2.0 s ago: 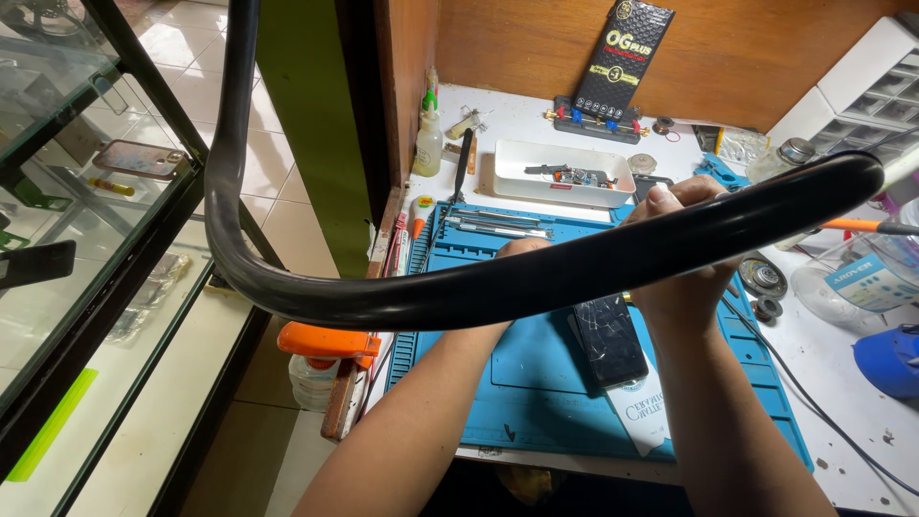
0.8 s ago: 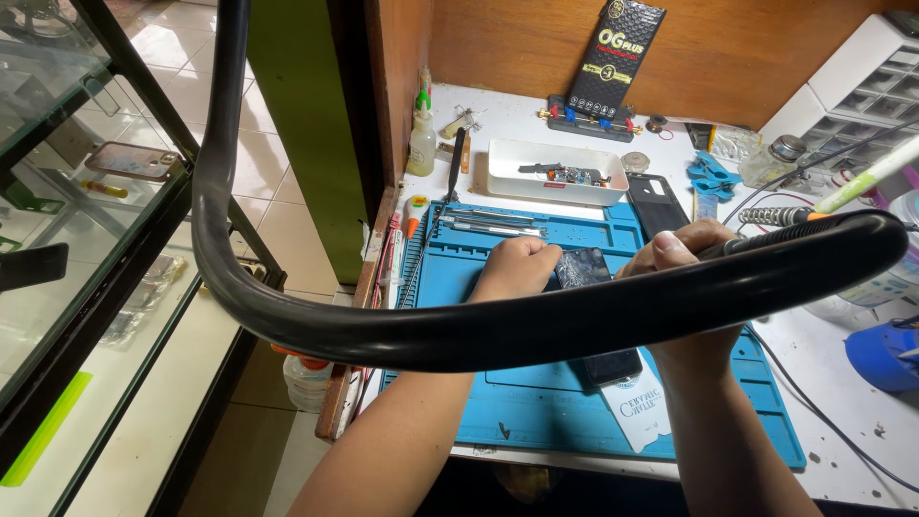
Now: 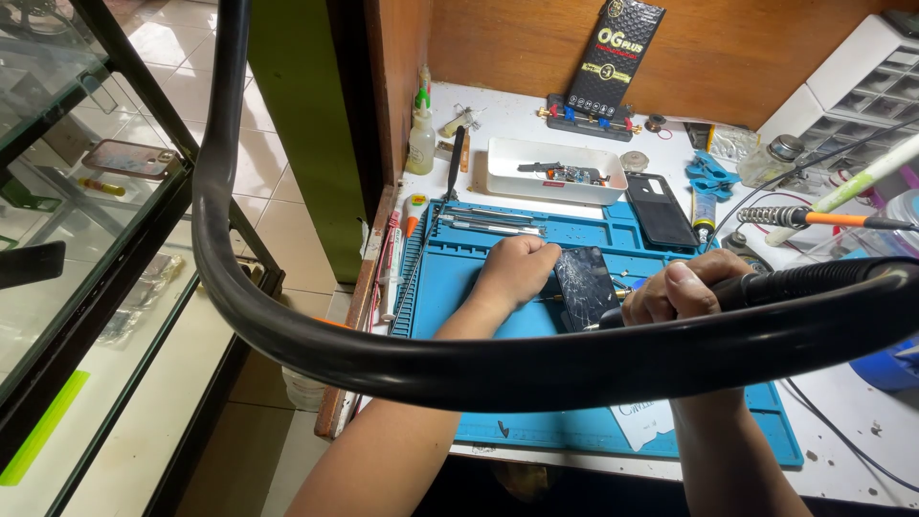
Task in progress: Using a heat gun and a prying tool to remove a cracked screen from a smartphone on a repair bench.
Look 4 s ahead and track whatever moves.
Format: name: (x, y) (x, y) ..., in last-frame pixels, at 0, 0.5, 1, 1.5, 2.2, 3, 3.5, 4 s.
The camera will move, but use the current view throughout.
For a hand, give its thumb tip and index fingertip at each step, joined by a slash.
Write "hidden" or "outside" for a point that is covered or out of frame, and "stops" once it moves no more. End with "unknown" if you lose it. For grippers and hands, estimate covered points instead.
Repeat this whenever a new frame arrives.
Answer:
black hot air gun with hose: (692, 302) (698, 319) (697, 332) (696, 345) (704, 364) (708, 372) (702, 354) (694, 352)
right hand: (671, 266)/(685, 310) (677, 279)/(697, 325) (682, 288)/(683, 349) (680, 303)/(681, 363) (697, 324)/(704, 359) (708, 334)/(712, 365) (687, 315)/(686, 370) (683, 311)/(682, 366)

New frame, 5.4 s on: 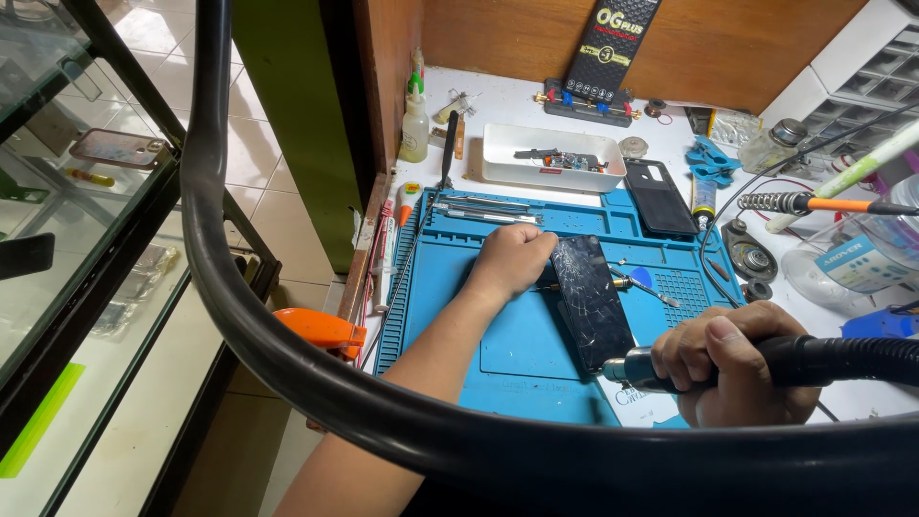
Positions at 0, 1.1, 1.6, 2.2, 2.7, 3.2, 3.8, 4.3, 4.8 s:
black hot air gun with hose: (715, 363) (744, 355) (752, 347) (754, 343) (753, 344) (751, 335) (744, 327) (743, 324) (738, 300)
right hand: (717, 326)/(719, 355) (747, 309)/(740, 366) (769, 301)/(770, 350) (775, 300)/(773, 344) (770, 302)/(761, 354) (767, 293)/(754, 344) (763, 281)/(767, 312) (765, 280)/(766, 317) (758, 255)/(754, 293)

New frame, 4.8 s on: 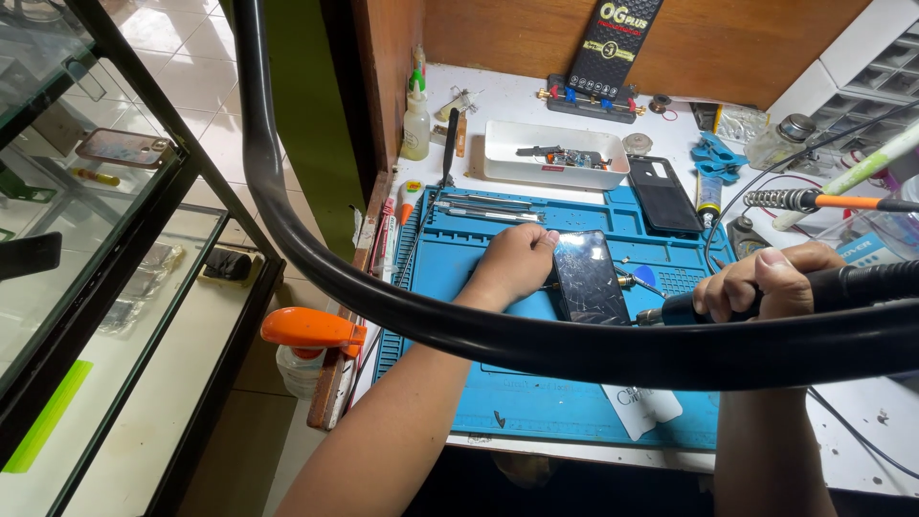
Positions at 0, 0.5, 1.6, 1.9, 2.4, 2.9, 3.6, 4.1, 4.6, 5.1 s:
black hot air gun with hose: (745, 299) (739, 284) (749, 232) (744, 265) (739, 298) (740, 293) (739, 305) (732, 311) (740, 306) (792, 301)
smartphone with cracked screen: (590, 289) (589, 287) (585, 315) (574, 324) (538, 308) (543, 317) (538, 319) (529, 328) stops
left hand: (555, 234)/(544, 261) (555, 234)/(544, 261) (545, 240)/(546, 262) (539, 256)/(540, 270) (504, 241)/(515, 248) (547, 239)/(547, 258) (535, 234)/(535, 253) (537, 233)/(534, 253) (535, 232)/(537, 252) (544, 229)/(548, 249)
right hand: (766, 253)/(762, 291) (755, 237)/(760, 262) (709, 181)/(711, 209) (710, 225)/(707, 249) (695, 284)/(699, 322) (698, 281)/(700, 326) (683, 294)/(679, 317) (689, 294)/(692, 340) (698, 280)/(712, 329) (751, 283)/(743, 330)

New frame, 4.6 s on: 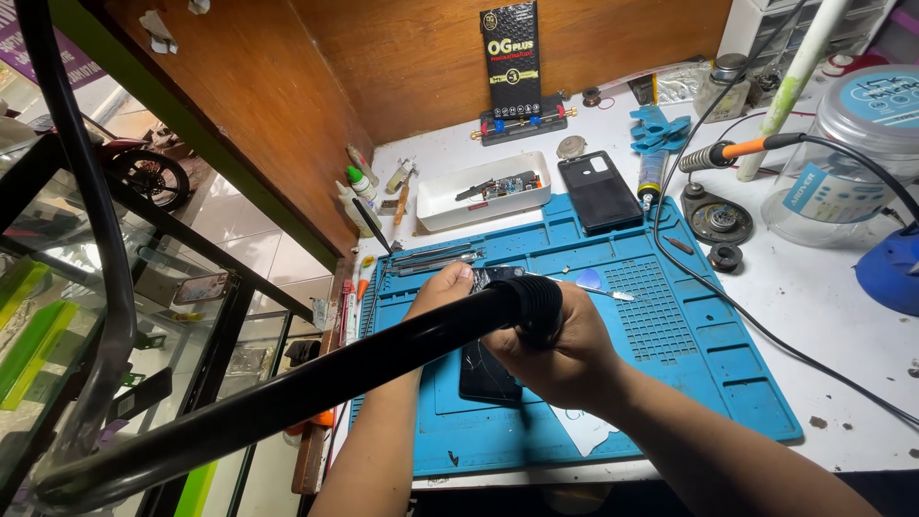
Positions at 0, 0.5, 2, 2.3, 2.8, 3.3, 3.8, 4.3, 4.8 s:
black hot air gun with hose: (534, 323) (551, 313) (593, 269) (602, 259) (607, 244) (601, 233) (597, 231) stops
smartphone with cracked screen: (485, 360) (481, 359) (492, 349) (492, 349) (493, 347) stops
right hand: (484, 312)/(513, 352) (494, 311)/(509, 352) (538, 258)/(538, 284) (551, 237)/(549, 267) (546, 215)/(554, 246) (543, 202)/(549, 232) (544, 196)/(550, 226) (543, 195)/(548, 224) (538, 199)/(539, 228)

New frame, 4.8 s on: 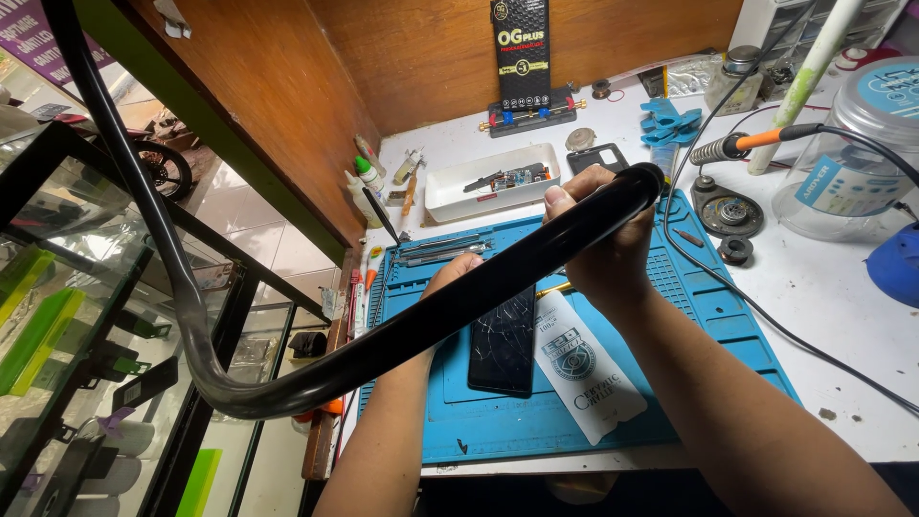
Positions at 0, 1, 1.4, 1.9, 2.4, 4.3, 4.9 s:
black hot air gun with hose: (606, 220) (566, 273) (546, 306) (531, 325) (530, 329) hidden hidden
smartphone with cracked screen: (503, 330) (501, 331) (492, 343) (485, 351) (483, 360) (494, 324) (498, 323)
left hand: (483, 261)/(493, 280) (483, 261)/(489, 283) (485, 260)/(490, 284) (483, 262)/(483, 282) (481, 261)/(481, 283) (470, 255)/(467, 280) (472, 256)/(468, 281)
right hand: (553, 187)/(554, 216) (518, 272)/(532, 318) (499, 303)/(513, 350) (484, 332)/(533, 357) (481, 331)/(519, 355) unknown

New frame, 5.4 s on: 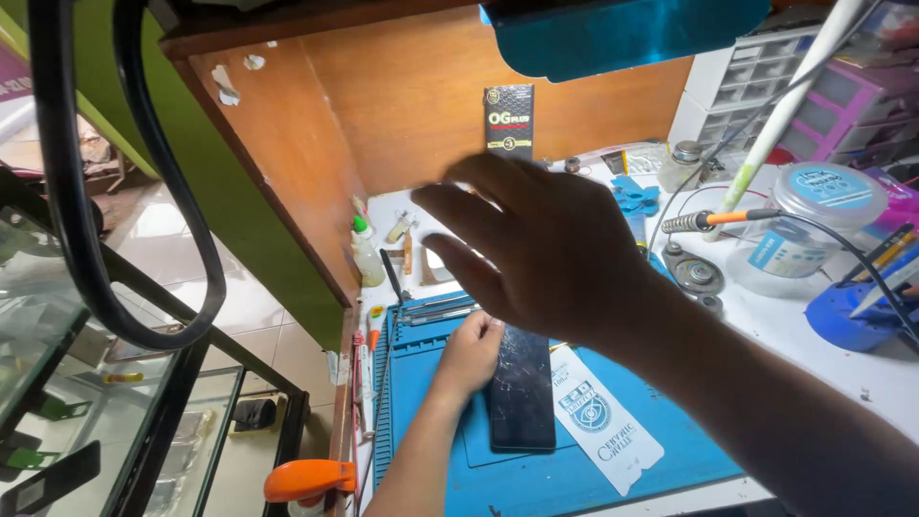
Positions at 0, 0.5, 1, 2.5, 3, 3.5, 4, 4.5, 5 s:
smartphone with cracked screen: (523, 383) (507, 357) (487, 341) (497, 328) stops
thin white printed plastic sheet: (597, 418) (587, 402) (591, 397) (606, 372) (604, 372) (602, 373) (598, 376) (609, 355) (629, 354)
left hand: (499, 319)/(498, 340) (460, 311)/(471, 312) (455, 297)/(448, 291) (522, 324)/(503, 319) (524, 326)/(507, 323) (527, 326)/(512, 326) (531, 329)/(514, 323) stops
right hand: (435, 225)/(421, 195) (567, 452)/(583, 355) (567, 412)/(570, 399) (587, 377)/(589, 380) (587, 378)/(584, 371) (588, 377)/(585, 379) (585, 378)/(581, 370) (590, 380)/(576, 358) (604, 359)/(591, 359)

